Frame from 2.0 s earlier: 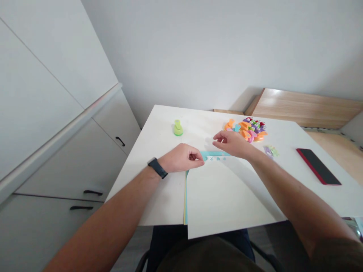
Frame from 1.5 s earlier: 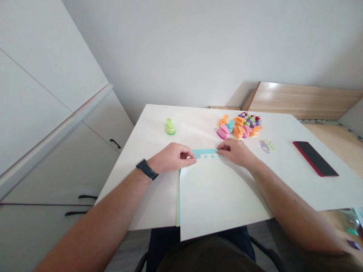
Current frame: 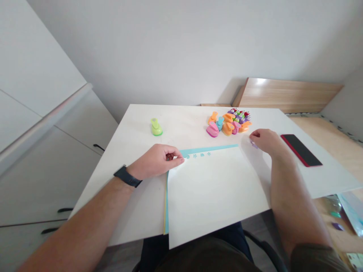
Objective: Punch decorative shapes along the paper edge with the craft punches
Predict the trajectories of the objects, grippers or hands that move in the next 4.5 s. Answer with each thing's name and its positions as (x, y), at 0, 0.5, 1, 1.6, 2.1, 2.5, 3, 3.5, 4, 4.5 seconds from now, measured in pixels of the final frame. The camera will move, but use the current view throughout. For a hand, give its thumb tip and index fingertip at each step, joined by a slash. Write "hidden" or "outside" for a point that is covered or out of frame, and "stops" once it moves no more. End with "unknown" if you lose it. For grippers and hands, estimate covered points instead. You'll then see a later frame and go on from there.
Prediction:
large pink craft punch: (213, 130) (213, 130) (213, 130) (211, 131) (210, 131) (207, 131) (206, 131) (199, 130) (168, 129) (153, 128)
lime green craft punch: (157, 128) (157, 128) (157, 128) (157, 128) (157, 128) (157, 128) (157, 128) (157, 128) (157, 128) (143, 131)
left hand: (185, 161)/(181, 163) (184, 159)/(181, 161) (180, 155)/(178, 156) stops
right hand: (253, 137)/(251, 140) (252, 131)/(251, 133) (237, 129)/(236, 130) (213, 128)/(218, 131) (213, 129)/(216, 131) (211, 127)/(214, 131) (209, 128)/(212, 132) (202, 127)/(205, 131) (168, 126)/(175, 129) (155, 129)/(160, 128)

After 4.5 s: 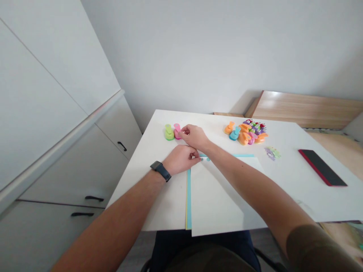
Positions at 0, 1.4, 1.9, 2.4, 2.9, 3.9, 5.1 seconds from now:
large pink craft punch: (178, 131) (178, 132) (178, 132) (178, 132) (178, 132) (178, 132) (166, 129)
lime green craft punch: (169, 133) (169, 133) (169, 133) (169, 133) (169, 133) (169, 133) (157, 134)
bunch of orange, blue and pink craft punches: (243, 134) (237, 134) (236, 134) (231, 133) (227, 132) (195, 131) (179, 130)
right hand: (180, 132)/(183, 132) (250, 126)/(245, 129) (244, 120)/(242, 125) unknown

